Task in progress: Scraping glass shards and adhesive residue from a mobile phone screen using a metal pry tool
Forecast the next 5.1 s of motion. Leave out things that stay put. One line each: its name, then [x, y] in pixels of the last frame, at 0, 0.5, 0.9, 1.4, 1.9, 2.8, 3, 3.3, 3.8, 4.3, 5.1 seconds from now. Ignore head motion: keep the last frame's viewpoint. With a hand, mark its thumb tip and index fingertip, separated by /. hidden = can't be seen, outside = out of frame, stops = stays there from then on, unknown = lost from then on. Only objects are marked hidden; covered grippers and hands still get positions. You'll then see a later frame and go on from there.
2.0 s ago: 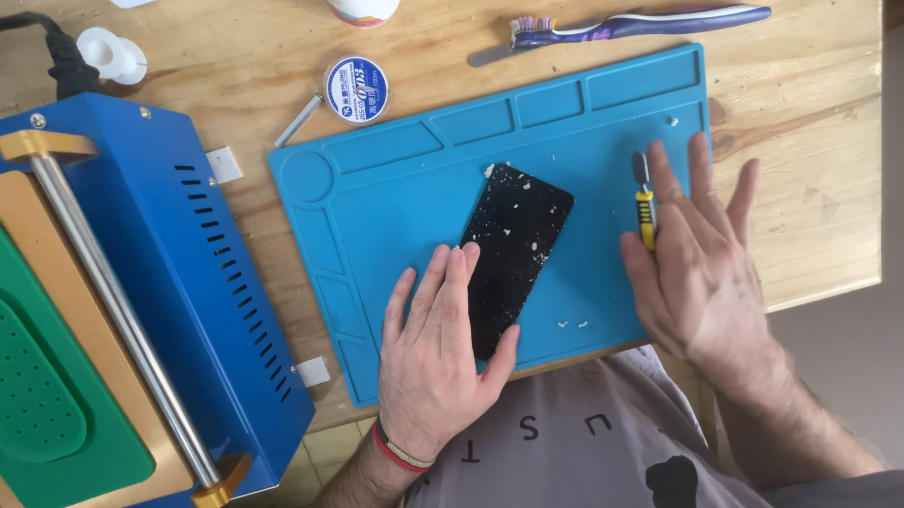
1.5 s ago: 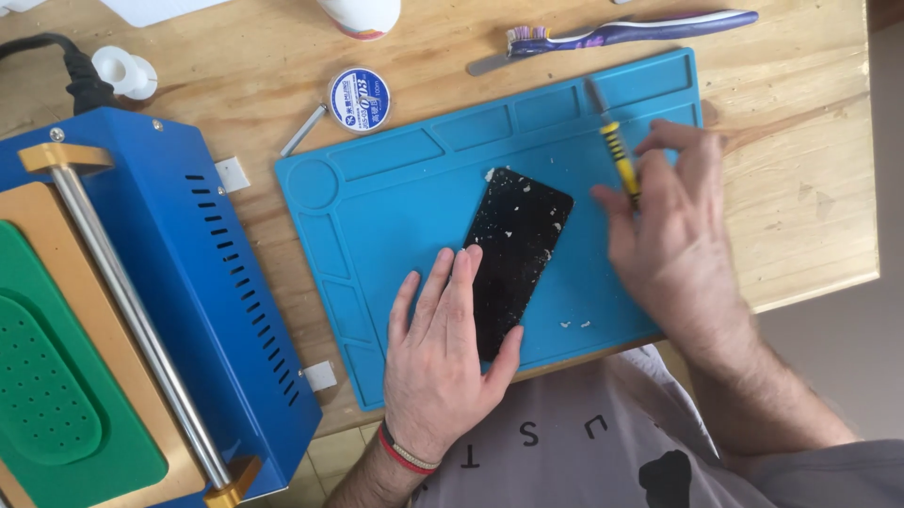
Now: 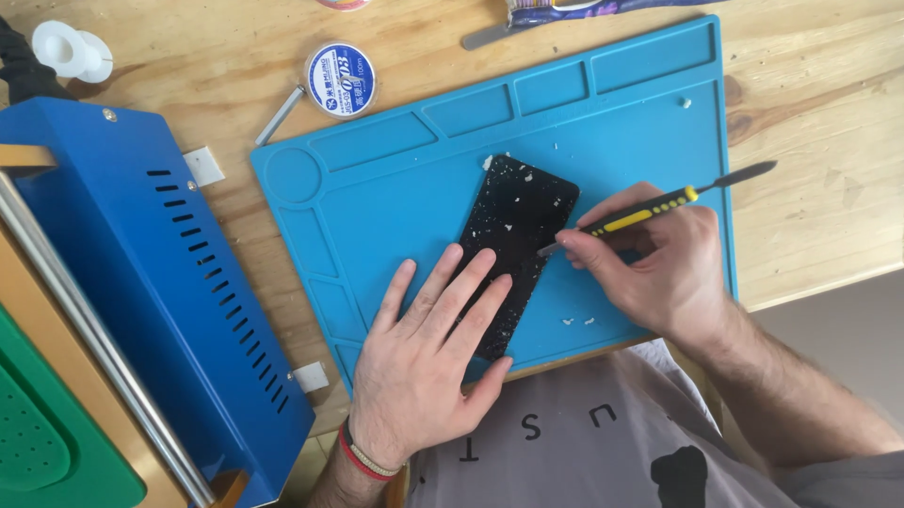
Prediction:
yellow and black metal pry tool: [643, 212] [643, 214] [621, 234] [636, 221] [648, 215] [644, 224] [637, 234] [652, 221] [633, 239] [626, 255] [656, 224]
right hand: [560, 235]/[581, 229] [555, 233]/[580, 219] [539, 258]/[560, 246] [551, 242]/[572, 232] [560, 226]/[584, 224] [559, 237]/[583, 232] [552, 249]/[575, 242] [564, 229]/[587, 229] [553, 249]/[572, 247] [548, 266]/[564, 262] [570, 233]/[591, 231]

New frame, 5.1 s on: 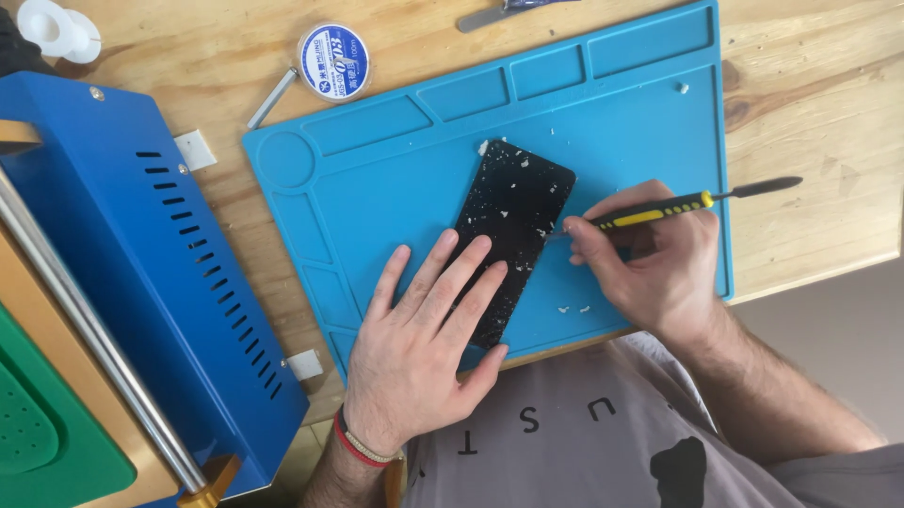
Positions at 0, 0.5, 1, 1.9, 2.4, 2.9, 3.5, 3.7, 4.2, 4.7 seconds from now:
yellow and black metal pry tool: [654, 210] [644, 224] [665, 212] [662, 206] [651, 210] [644, 222] [649, 208] [634, 219] [656, 203] [708, 207]
left hand: [505, 341]/[506, 264] [503, 342]/[505, 265] [503, 341]/[505, 265] [504, 341]/[505, 266] [504, 341]/[505, 266] [504, 340]/[503, 264] [503, 340]/[504, 263] [503, 341]/[504, 264] [504, 339]/[506, 264] [533, 391]/[501, 267]
right hand: [567, 220]/[589, 218] [563, 228]/[584, 229] [574, 220]/[596, 218] [574, 220]/[593, 222] [565, 226]/[584, 228] [564, 236]/[582, 236] [563, 222]/[585, 218] [551, 238]/[571, 232] [568, 211]/[590, 212] [612, 217]/[630, 216]

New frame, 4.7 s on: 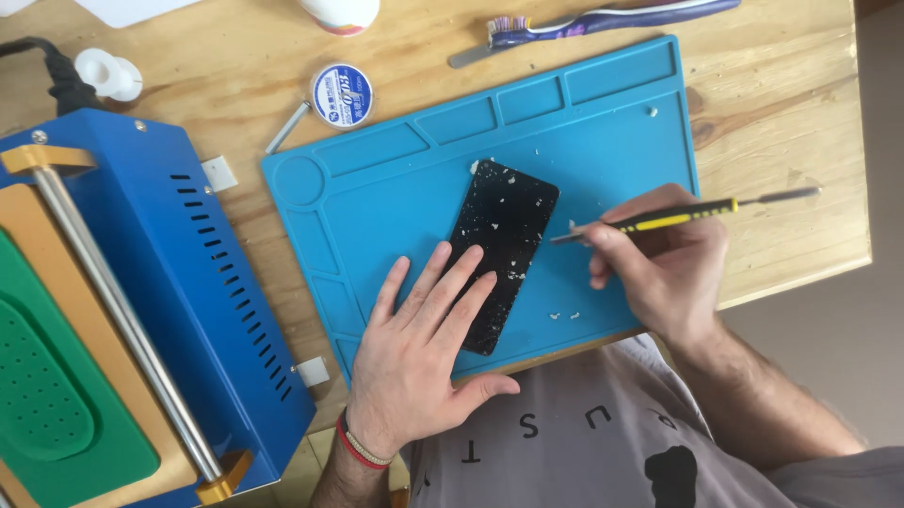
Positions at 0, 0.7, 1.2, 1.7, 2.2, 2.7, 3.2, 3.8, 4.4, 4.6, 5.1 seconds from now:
yellow and black metal pry tool: [677, 216] [701, 280] [584, 326] [618, 306] [722, 306] [580, 198] [530, 204] [542, 184] [533, 209] stops
black phone screen: [497, 255] [493, 255] [485, 256] [485, 258] [494, 257] [472, 247] stops
left hand: [524, 387]/[493, 274] [523, 369]/[510, 329] [499, 333]/[464, 263] [489, 332]/[464, 270] [479, 329]/[474, 273] [431, 315]/[438, 214] [446, 297]/[435, 221] stops
right hand: [592, 227]/[609, 226] [656, 289]/[616, 248] [561, 340]/[541, 307] [598, 318]/[564, 287] [691, 302]/[655, 275] [545, 233]/[539, 220] [498, 253]/[510, 240] [503, 220]/[511, 209] [499, 252]/[507, 244] stops

